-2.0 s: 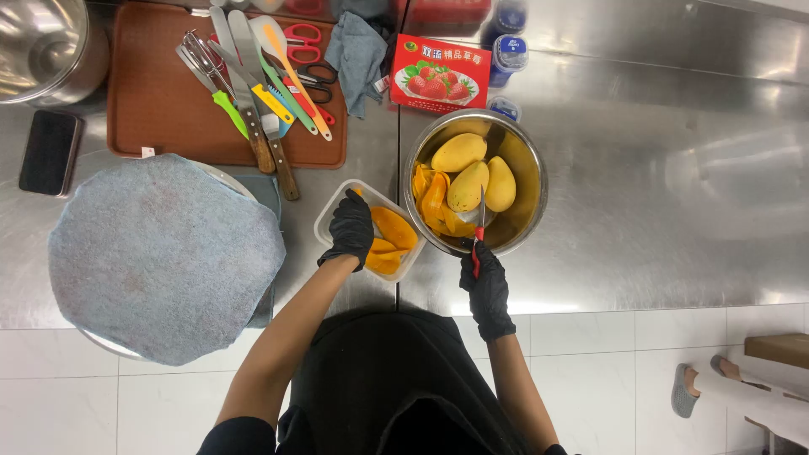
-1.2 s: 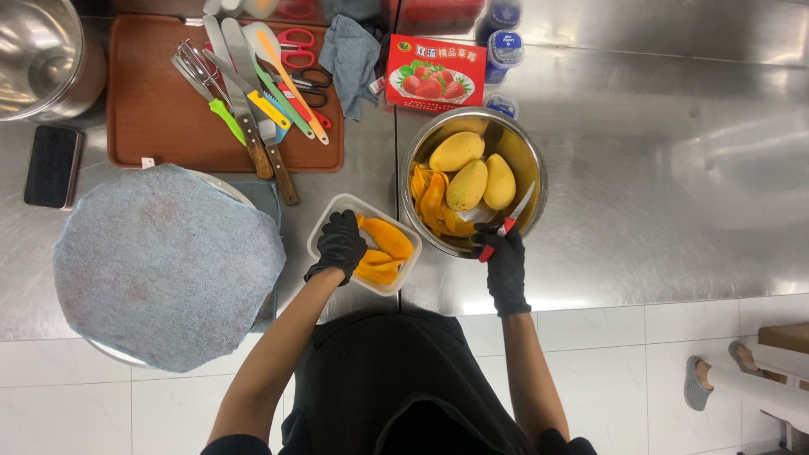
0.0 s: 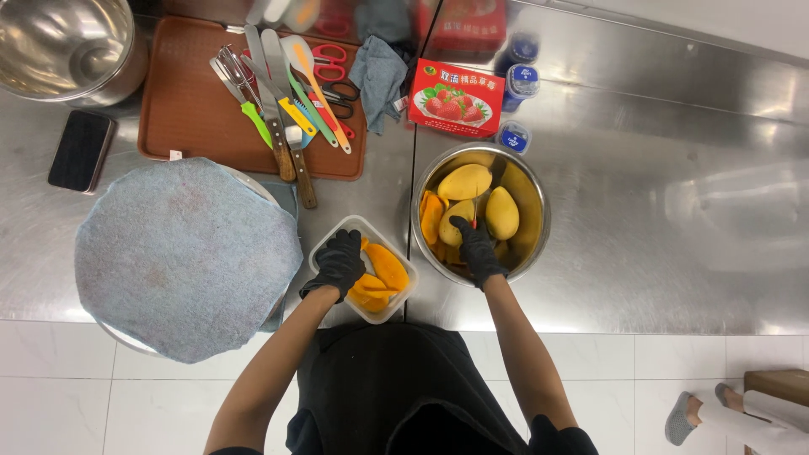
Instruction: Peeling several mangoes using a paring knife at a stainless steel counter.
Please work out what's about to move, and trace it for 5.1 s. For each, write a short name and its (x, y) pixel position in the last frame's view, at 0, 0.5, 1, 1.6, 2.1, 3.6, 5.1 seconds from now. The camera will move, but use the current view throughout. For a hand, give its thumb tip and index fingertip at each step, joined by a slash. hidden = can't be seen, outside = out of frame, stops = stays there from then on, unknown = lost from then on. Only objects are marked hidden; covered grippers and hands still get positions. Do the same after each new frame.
red-handled paring knife: (475, 215) (492, 246) (481, 242) (437, 272) (454, 267) (443, 294) (449, 290)
large speckled yellow mango: (458, 222) (459, 259) (389, 251) (408, 239) (436, 248) (421, 250) (423, 271)
steel bowl of mangoes: (480, 212) (469, 236) (479, 231) stops
left hand: (358, 262)/(354, 238) (399, 273)/(387, 245) (356, 235)/(384, 237) (361, 215)/(404, 215) (404, 223)/(429, 233) (391, 216)/(427, 222) (394, 235)/(429, 241)
right hand: (454, 220)/(460, 220) (478, 261)/(471, 255) (496, 243)/(461, 229) (447, 293)/(453, 260) (456, 291)/(471, 256) (458, 310)/(468, 282) (465, 296)/(474, 270)

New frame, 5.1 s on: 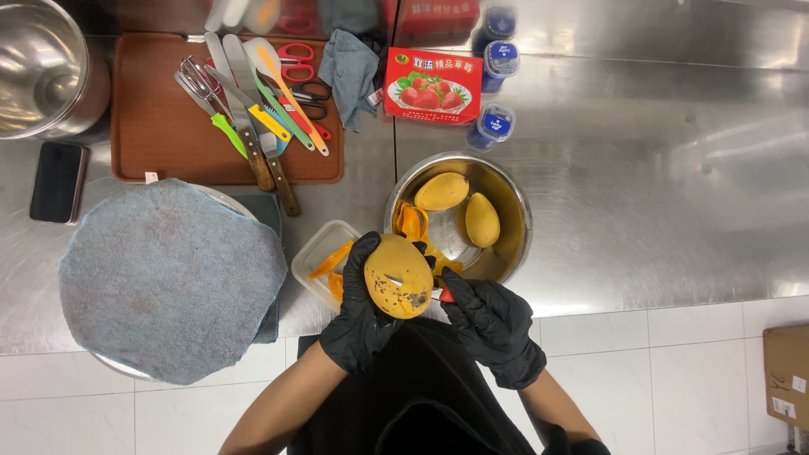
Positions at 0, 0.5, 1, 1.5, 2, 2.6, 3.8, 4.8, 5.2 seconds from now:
red-handled paring knife: (427, 292) (423, 304) (423, 316) (421, 313) (429, 309) (430, 309) (431, 309) (463, 241) (437, 292)
large speckled yellow mango: (398, 276) (402, 293) (398, 309) (403, 323) (399, 333) (397, 345) (395, 366) (391, 275) (371, 270)
left hand: (371, 238)/(410, 240) (387, 254)/(417, 251) (388, 268)/(425, 261) (393, 285)/(429, 276) (388, 271)/(432, 265) (394, 280)/(443, 266) (394, 349)/(439, 300) (374, 231)/(398, 238) (339, 228)/(380, 233)
right hand: (445, 296)/(450, 271) (442, 313)/(444, 288) (445, 324)/(447, 297) (443, 317)/(444, 292) (450, 319)/(450, 290) (452, 319)/(449, 289) (456, 322)/(442, 299) (456, 256)/(452, 242) (447, 305)/(446, 273)

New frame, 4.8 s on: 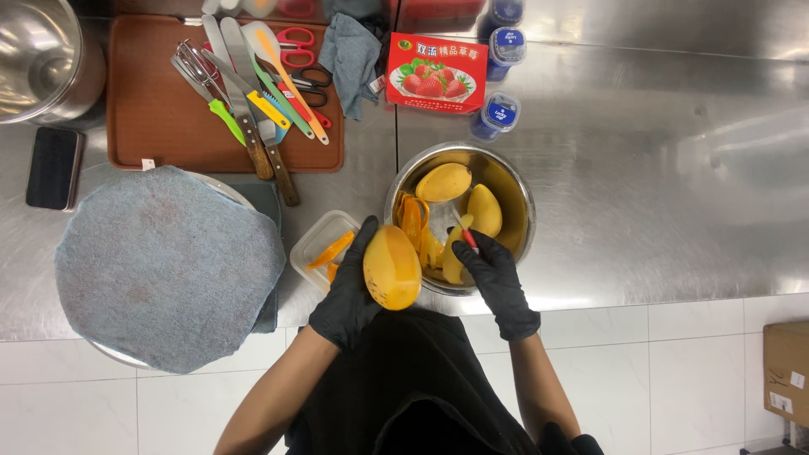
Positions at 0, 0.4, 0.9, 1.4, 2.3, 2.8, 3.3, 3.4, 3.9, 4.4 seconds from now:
red-handled paring knife: (465, 233) (439, 284) (414, 297) (407, 302) (415, 305) (425, 297) (431, 291) (431, 289) (438, 282) (439, 266)
large speckled yellow mango: (392, 267) (372, 261) (383, 256) (396, 267) (399, 286) (399, 294) (400, 303) (401, 303) (399, 312) (403, 312)
left hand: (375, 222)/(399, 229) (340, 219)/(381, 224) (357, 215)/(392, 220) (374, 229)/(405, 229) (382, 249)/(410, 241) (381, 260)/(407, 246) (385, 269)/(413, 240) (386, 270)/(414, 240) (389, 282)/(414, 244) (397, 284)/(424, 247)
right hand: (458, 248)/(454, 234) (448, 297)/(448, 265) (442, 311)/(441, 281) (440, 312)/(438, 282) (445, 315)/(445, 286) (449, 303)/(453, 278) (456, 300)/(458, 272) (453, 299)/(456, 271) (458, 292)/(457, 264) (457, 278)/(451, 251)

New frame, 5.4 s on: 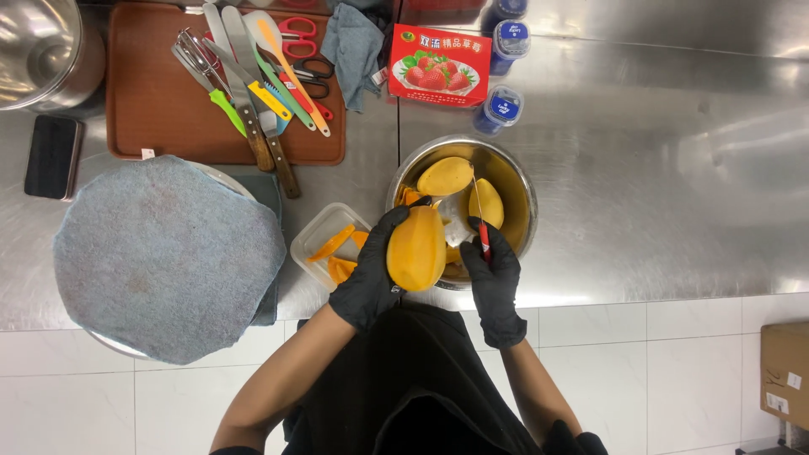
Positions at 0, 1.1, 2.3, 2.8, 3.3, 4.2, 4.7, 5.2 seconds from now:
red-handled paring knife: (482, 225) (425, 273) (418, 305) (422, 306) (426, 306) (430, 303) (449, 271) (470, 243)
large speckled yellow mango: (416, 248) (409, 239) (411, 281) (406, 289) (403, 298) (399, 312) (409, 328) (400, 271)
left hand: (401, 213)/(423, 209) (385, 211)/(419, 206) (403, 247)/(438, 224) (401, 263)/(429, 229) (393, 274)/(426, 233) (393, 288)/(424, 249) (403, 321)/(428, 264) (386, 241)/(408, 230)
right hand: (468, 247)/(476, 225) (451, 284)/(455, 258) (454, 317)/(452, 287) (453, 316)/(454, 285) (455, 316)/(457, 284) (456, 308)/(459, 281) (468, 284)/(470, 254) (454, 254)/(458, 239)

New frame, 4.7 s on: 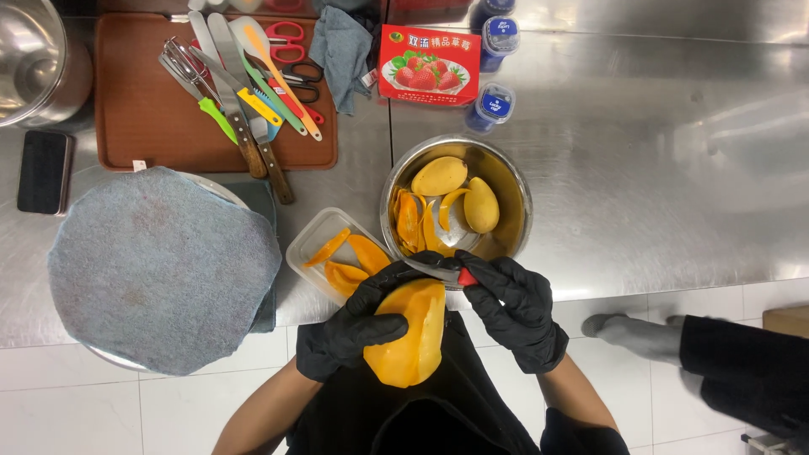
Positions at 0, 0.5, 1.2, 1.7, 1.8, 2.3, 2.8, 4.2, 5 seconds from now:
red-handled paring knife: (445, 273) (467, 243) (410, 289) (413, 289) (416, 288) (418, 289) (406, 295) (413, 316) (425, 322)
large speckled yellow mango: (406, 332) (397, 274) (387, 241) (396, 246) (399, 249) (398, 253) (399, 253) (417, 286) (413, 297)
left hand: (399, 326)/(424, 266) (381, 245)/(404, 233) (356, 219)/(403, 215) (363, 225)/(411, 219) (367, 228)/(417, 225) (364, 231)/(413, 225) (366, 231)/(418, 225) (399, 250)/(441, 256) (407, 273)/(437, 254)
right hand: (465, 286)/(466, 255) (451, 255)/(455, 240) (436, 302)/(438, 277) (440, 302)/(440, 276) (442, 301)/(445, 278) (445, 306)/(449, 280) (436, 311)/(440, 283) (449, 323)/(448, 293) (461, 330)/(460, 297)

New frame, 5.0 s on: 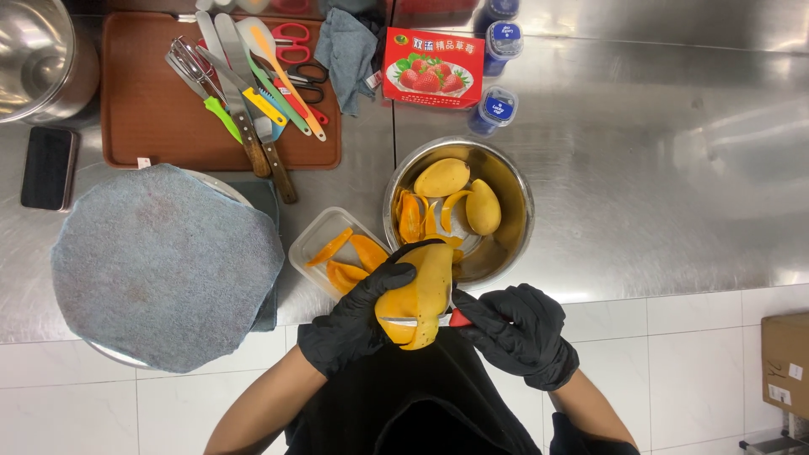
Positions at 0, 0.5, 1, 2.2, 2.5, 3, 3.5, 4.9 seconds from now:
red-handled paring knife: (427, 321) (433, 324) (432, 321) (447, 309) (450, 298) (467, 267) (478, 225) (415, 309)
large speckled yellow mango: (416, 296) (416, 302) (416, 309) (416, 329) (414, 326) (415, 299) (401, 277) (401, 283)
left hand: (410, 272)/(441, 253) (411, 281)/(431, 243) (411, 285)/(435, 248) (413, 308)/(433, 267) (413, 306)/(432, 263) (412, 277)/(424, 244) (387, 249)/(407, 233) (390, 256)/(413, 237)
right hand: (463, 330)/(463, 297) (466, 334)/(470, 305) (464, 328)/(467, 298) (474, 319)/(475, 287) (478, 307)/(478, 277) (456, 302)/(460, 252) (473, 248)/(491, 223) (447, 321)/(447, 289)

